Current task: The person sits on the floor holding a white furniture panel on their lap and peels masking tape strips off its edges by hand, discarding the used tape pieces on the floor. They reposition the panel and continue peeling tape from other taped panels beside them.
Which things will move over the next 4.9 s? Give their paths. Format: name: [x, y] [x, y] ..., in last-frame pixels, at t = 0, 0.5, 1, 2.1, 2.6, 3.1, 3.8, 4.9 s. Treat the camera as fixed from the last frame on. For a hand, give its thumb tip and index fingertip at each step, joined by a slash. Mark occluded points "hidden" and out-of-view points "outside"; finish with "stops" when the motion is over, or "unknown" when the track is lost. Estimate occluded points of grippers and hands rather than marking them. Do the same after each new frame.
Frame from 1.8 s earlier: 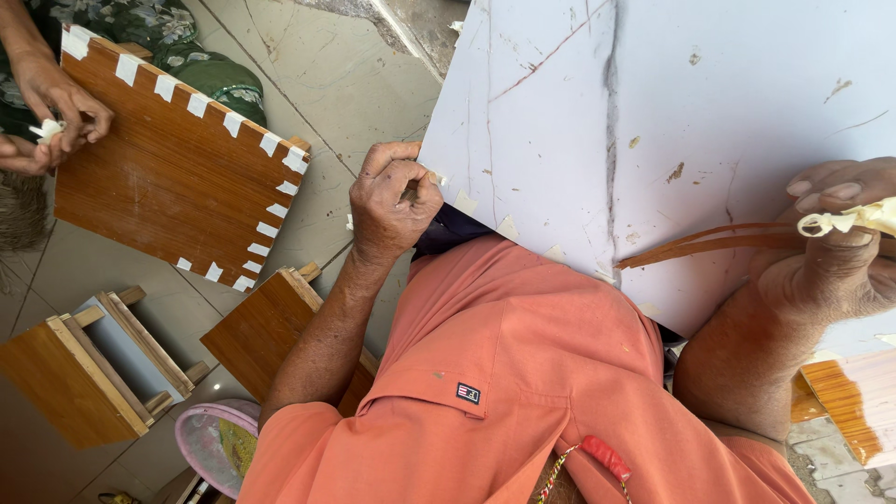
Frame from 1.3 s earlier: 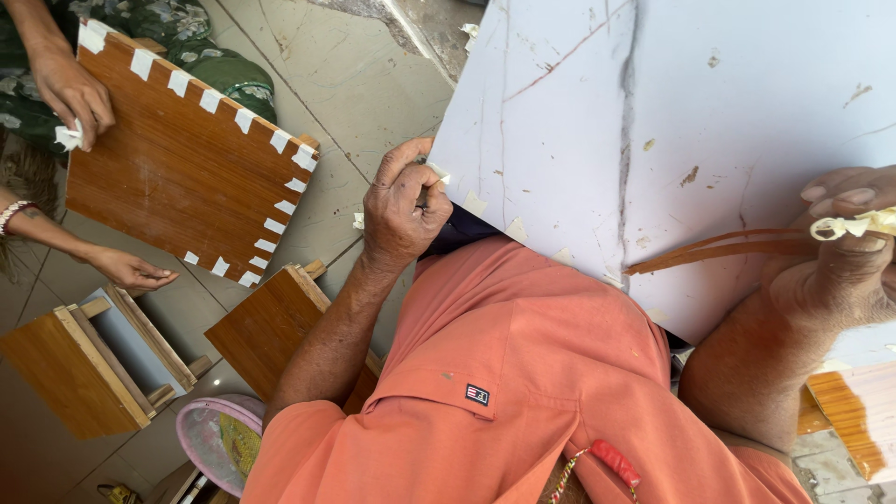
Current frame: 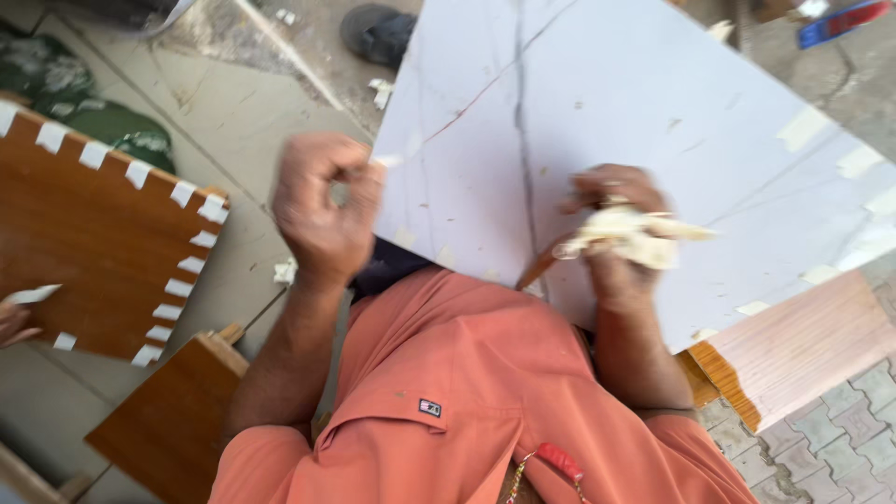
white marble-patterned panel: [602, 161] [616, 157] [616, 157] [616, 157] [604, 180] [606, 175] [602, 178] [593, 145]
tape wad with brown strips: [623, 235] [609, 194] [600, 206] [669, 289] [846, 25] outside hidden hidden
left hand: [374, 167]/[356, 168] [521, 275]/[517, 204] [520, 223]/[521, 213] [499, 222]/[504, 212] [497, 209]/[501, 202] [487, 200]/[491, 190] [500, 204]/[504, 196] [375, 196]/[387, 177]
right hand: [596, 243]/[613, 184] [582, 193]/[605, 149] [594, 199]/[587, 153] [662, 277]/[651, 223] unknown

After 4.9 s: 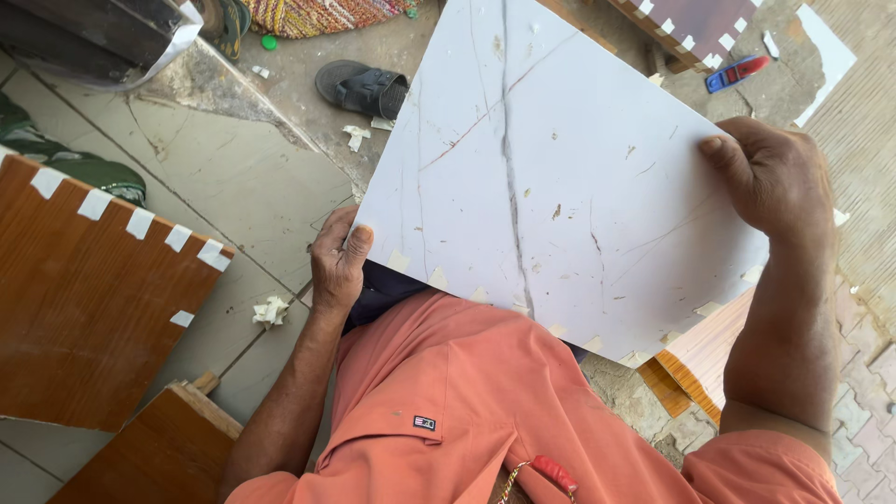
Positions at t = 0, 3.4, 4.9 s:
crumpled masking tape wad: hidden [348, 208] [459, 196]
left hand: [365, 228]/[372, 211] [328, 219]/[321, 216] [441, 194]/[431, 187]

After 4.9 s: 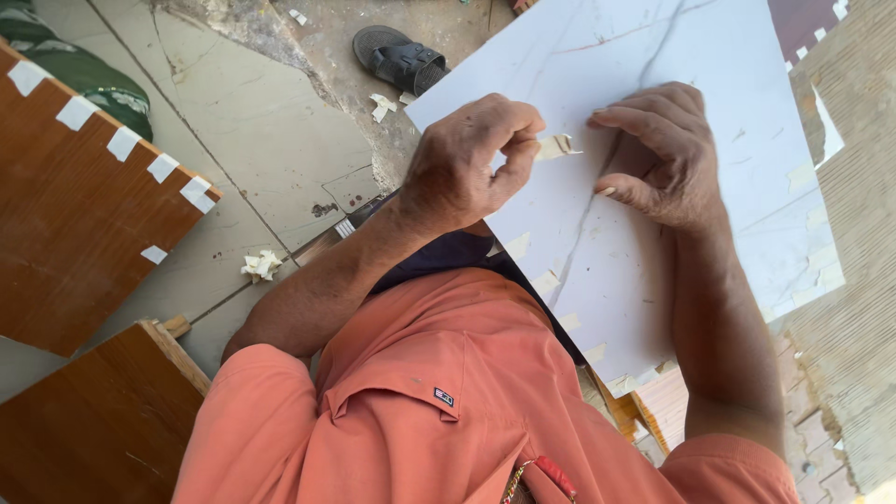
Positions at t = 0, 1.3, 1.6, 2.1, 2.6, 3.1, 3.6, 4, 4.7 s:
white marble-patterned panel: [651, 161] [645, 190] [642, 200] [638, 204] [642, 204] [638, 209] [637, 211] [636, 203] [638, 190]
crumpled masking tape wad: [554, 146] [581, 140] [575, 141] [574, 144] [574, 140] [569, 141] [569, 142] [577, 139] [582, 143]
masking tape strip: hidden [439, 175] [435, 179] [432, 180] [436, 176] [432, 176] [437, 174] [438, 178] [419, 177]
left hand: [529, 141]/[529, 127] [448, 170]/[452, 151] [446, 172]/[443, 159] [441, 171]/[443, 158] [439, 162]/[444, 151] [428, 160]/[431, 151] [428, 174]/[443, 160] [430, 176]/[437, 172] [388, 166]/[396, 150]
right hand: [592, 189]/[611, 128] [576, 143]/[585, 147] [576, 150]/[584, 144] [572, 153]/[583, 148] [569, 147]/[582, 142] [569, 147]/[579, 142] [571, 150]/[580, 140] stops

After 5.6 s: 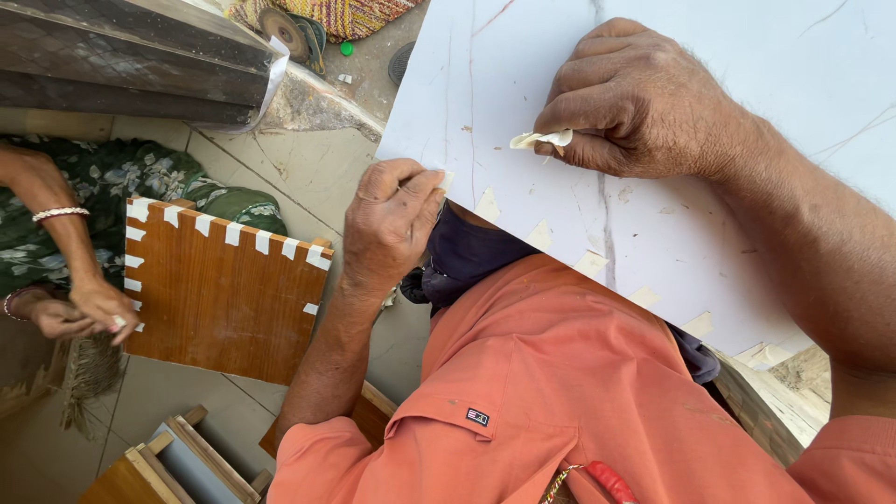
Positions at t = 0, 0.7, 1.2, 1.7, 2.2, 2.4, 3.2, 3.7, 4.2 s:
white marble-patterned panel: [665, 119] [673, 125] [673, 127] [665, 117] [666, 122] [672, 122] [669, 139] stops
masking tape strip: [444, 183] [446, 182] [441, 197] [438, 208] [391, 185] [368, 175] hidden hidden hidden
left hand: [440, 189]/[436, 170] [447, 185]/[439, 174] [435, 189]/[435, 186] [408, 194]/[405, 195] [424, 171]/[426, 163] [388, 187]/[391, 191] [480, 204]/[480, 189] [474, 209]/[477, 198] [482, 209]/[478, 197]

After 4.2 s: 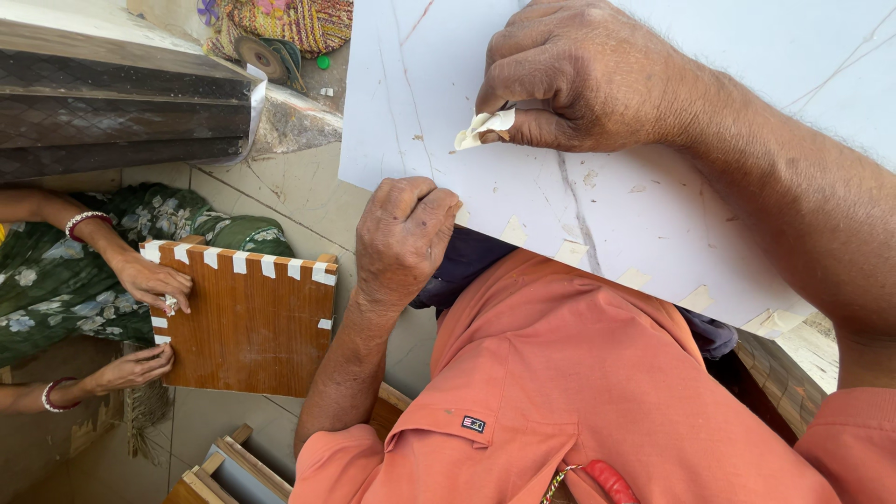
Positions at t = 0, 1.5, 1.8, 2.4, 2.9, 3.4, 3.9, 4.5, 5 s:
white marble-patterned panel: [633, 109] [622, 104] [623, 108] [625, 111] [633, 112] [639, 122] stops
crumpled masking tape wad: [482, 127] [499, 118] [502, 122] [521, 164] [493, 157] [479, 131] [477, 131] [469, 132] [470, 134]
masking tape strip: [462, 216] hidden hidden [515, 266] hidden hidden hidden hidden hidden
left hand: [457, 205]/[449, 195] [482, 224]/[475, 210] [494, 256]/[485, 232] [495, 315]/[494, 281] [502, 240]/[469, 180] [508, 234]/[510, 222] [509, 237]/[511, 225] [509, 236]/[502, 228] [502, 236]/[500, 227]
right hand: [492, 144]/[491, 115] [509, 127]/[508, 104] [513, 135]/[505, 107] [524, 197]/[490, 129] [501, 166]/[507, 139] [493, 144]/[491, 121] [490, 146]/[483, 123] stops

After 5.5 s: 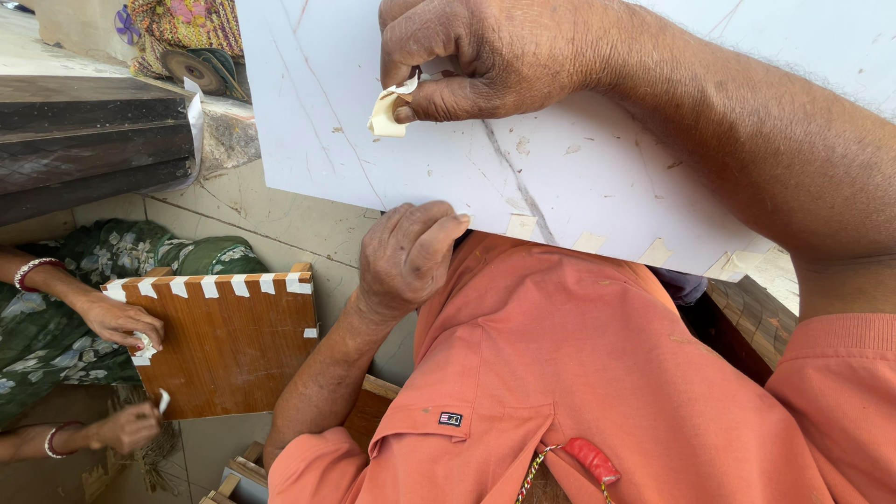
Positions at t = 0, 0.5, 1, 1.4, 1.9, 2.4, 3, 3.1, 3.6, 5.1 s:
white marble-patterned panel: [560, 81] [552, 83] [549, 80] [552, 73] [549, 63] [545, 6] [551, 69] [553, 76] [553, 86] hidden
crumpled masking tape wad: [391, 109] [400, 105] [411, 100] [418, 96] [421, 92] [450, 153] [396, 36] [385, 37] [371, 50] hidden
masking tape strip: [463, 220] [464, 238] [477, 228] [482, 225] [457, 185] [415, 120] hidden hidden hidden hidden
left hand: [457, 224]/[458, 222] [464, 259]/[456, 273] [472, 228]/[471, 222] [470, 223]/[484, 213] [504, 202]/[508, 207] [407, 154]/[399, 158] [494, 210]/[475, 180] [509, 224]/[505, 208] [513, 222]/[507, 216] [496, 238]/[494, 233]
right hand: [407, 120]/[394, 96] [417, 117]/[407, 103] [431, 113]/[417, 102] [439, 108]/[425, 95] [438, 102]/[432, 86] [462, 175]/[412, 111] [429, 53]/[420, 40] [416, 51]/[409, 30] [399, 61]/[384, 24] unknown

